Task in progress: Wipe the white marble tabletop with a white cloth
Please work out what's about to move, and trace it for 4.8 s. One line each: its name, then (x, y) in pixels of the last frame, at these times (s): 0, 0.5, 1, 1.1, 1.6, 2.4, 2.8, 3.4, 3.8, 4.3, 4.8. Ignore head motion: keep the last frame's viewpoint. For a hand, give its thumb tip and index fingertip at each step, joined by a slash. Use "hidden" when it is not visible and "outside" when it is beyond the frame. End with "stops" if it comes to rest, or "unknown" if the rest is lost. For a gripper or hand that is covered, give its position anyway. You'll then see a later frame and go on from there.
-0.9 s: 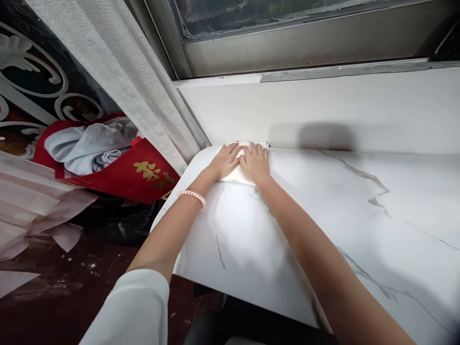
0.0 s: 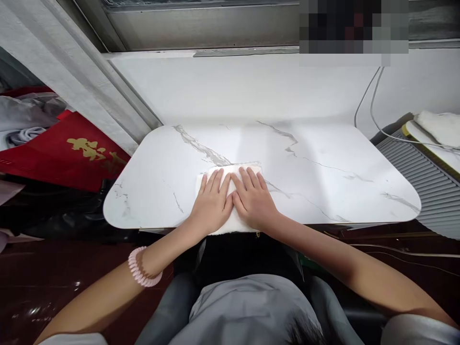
folded white cloth: (231, 198) (241, 147) (251, 139) (254, 143) (270, 180) (285, 158) (290, 138) (292, 135) (297, 141) (337, 200) (348, 179)
left hand: (231, 193)/(230, 176) (241, 140)/(241, 131) (252, 134)/(251, 125) (255, 137)/(253, 128) (272, 173)/(269, 158) (288, 150)/(284, 138) (295, 130)/(290, 122) (297, 125)/(293, 118) (302, 135)/(296, 126) (346, 194)/(336, 174) (355, 172)/(346, 156)
right hand: (234, 193)/(232, 175) (245, 137)/(241, 131) (257, 131)/(252, 125) (259, 134)/(254, 127) (276, 169)/(270, 158) (290, 148)/(286, 138) (296, 128)/(292, 122) (299, 123)/(292, 119) (304, 133)/(298, 126) (347, 190)/(335, 173) (356, 168)/(347, 156)

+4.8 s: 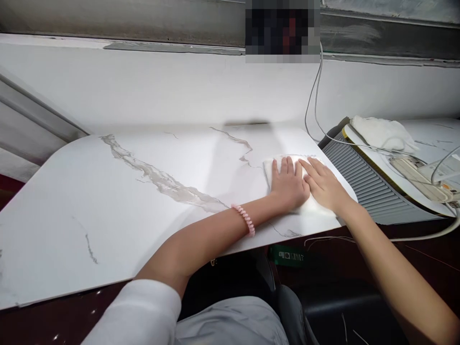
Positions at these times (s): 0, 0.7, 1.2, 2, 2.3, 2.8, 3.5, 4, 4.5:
folded white cloth: (300, 186) (301, 148) (319, 188) (268, 170) (258, 150) (254, 140) (251, 183) (235, 216) (224, 159)
left hand: (304, 180)/(297, 163) (303, 142)/(298, 132) (322, 182)/(318, 165) (272, 165)/(270, 151) (261, 143)/(258, 133) (255, 131)/(254, 124) (252, 178)/(251, 162) (232, 209)/(233, 187) (220, 153)/(219, 141)
right hand: (306, 175)/(298, 162) (305, 140)/(299, 132) (326, 178)/(320, 165) (276, 161)/(272, 150) (265, 141)/(260, 132) (259, 129)/(253, 123) (255, 175)/(253, 161) (238, 205)/(235, 185) (226, 150)/(222, 141)

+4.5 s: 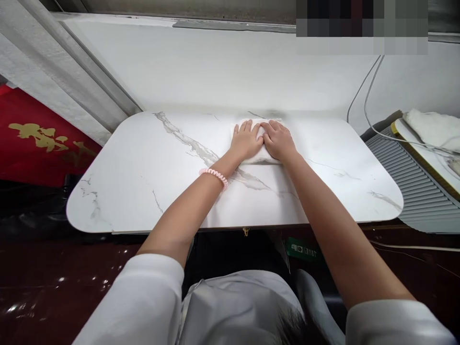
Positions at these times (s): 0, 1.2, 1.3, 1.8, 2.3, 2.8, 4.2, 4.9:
folded white cloth: (260, 143) (248, 157) (245, 169) (228, 194) (219, 134) (217, 127) (162, 149) (158, 131)
left hand: (260, 136)/(258, 124) (248, 149)/(247, 135) (245, 162)/(244, 146) (228, 190)/(229, 170) (216, 127)/(217, 118) (214, 119)/(215, 109) (158, 139)/(162, 131) (152, 120)/(157, 113)
right hand: (265, 134)/(259, 126) (253, 147)/(250, 135) (250, 160)/(247, 146) (233, 187)/(233, 169) (223, 124)/(220, 118) (219, 117)/(218, 110) (163, 140)/(167, 128) (155, 123)/(161, 113)

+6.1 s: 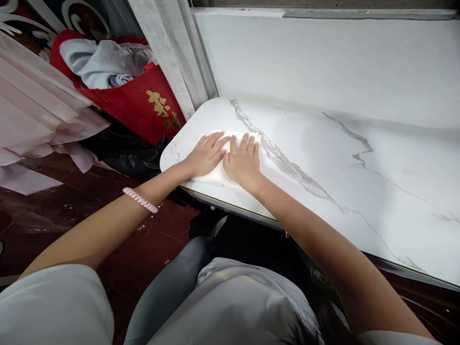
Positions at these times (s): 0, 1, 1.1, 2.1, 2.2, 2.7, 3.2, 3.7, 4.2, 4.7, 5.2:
folded white cloth: (224, 161) (259, 121) (259, 126) (282, 160) (286, 148) (313, 131) (319, 167) (339, 215) (356, 164) (365, 139) (374, 164)
left hand: (223, 150)/(228, 139) (259, 115)/(262, 107) (259, 119)/(262, 110) (285, 151)/(285, 138) (290, 139)/(291, 128) (316, 121)/(316, 112) (325, 158)/(324, 144) (350, 210)/(346, 186) (364, 156)/(362, 142) (375, 129)/(373, 120) (387, 158)/(382, 142)
right hand: (226, 153)/(233, 136) (265, 114)/(264, 106) (265, 118)/(265, 109) (292, 152)/(288, 138) (296, 140)/(292, 128) (322, 122)/(321, 112) (329, 160)/(329, 145) (354, 212)/(349, 187) (366, 157)/(362, 142) (380, 130)/(373, 119) (388, 160)/(385, 144)

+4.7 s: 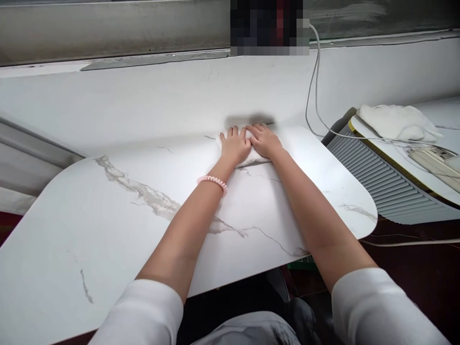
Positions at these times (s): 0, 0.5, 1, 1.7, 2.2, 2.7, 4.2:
folded white cloth: (248, 146) (260, 165) (300, 224) (285, 146) (299, 146) (331, 205) (255, 146)
left hand: (246, 138)/(244, 129) (261, 160)/(255, 146) (306, 219)/(295, 192) (287, 137)/(281, 128) (298, 140)/(291, 130) (339, 198)/(326, 176) (256, 135)/(253, 127)
right hand: (251, 137)/(245, 128) (264, 160)/(259, 146) (307, 220)/(295, 193) (288, 137)/(281, 127) (300, 141)/(294, 130) (339, 196)/(329, 177) (260, 135)/(255, 126)

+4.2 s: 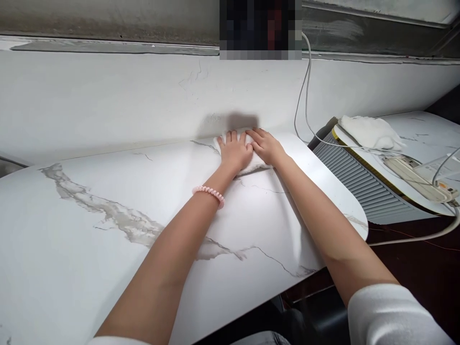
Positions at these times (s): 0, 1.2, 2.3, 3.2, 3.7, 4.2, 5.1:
folded white cloth: (247, 153) (248, 261) (203, 159) (161, 303) (153, 226) (142, 170) (64, 336)
right hand: (253, 142)/(246, 132) (255, 256)/(247, 220) (205, 149)/(201, 136) (163, 297)/(161, 250) (152, 217)/(152, 191) (139, 162)/(142, 149) (49, 344)/(62, 281)

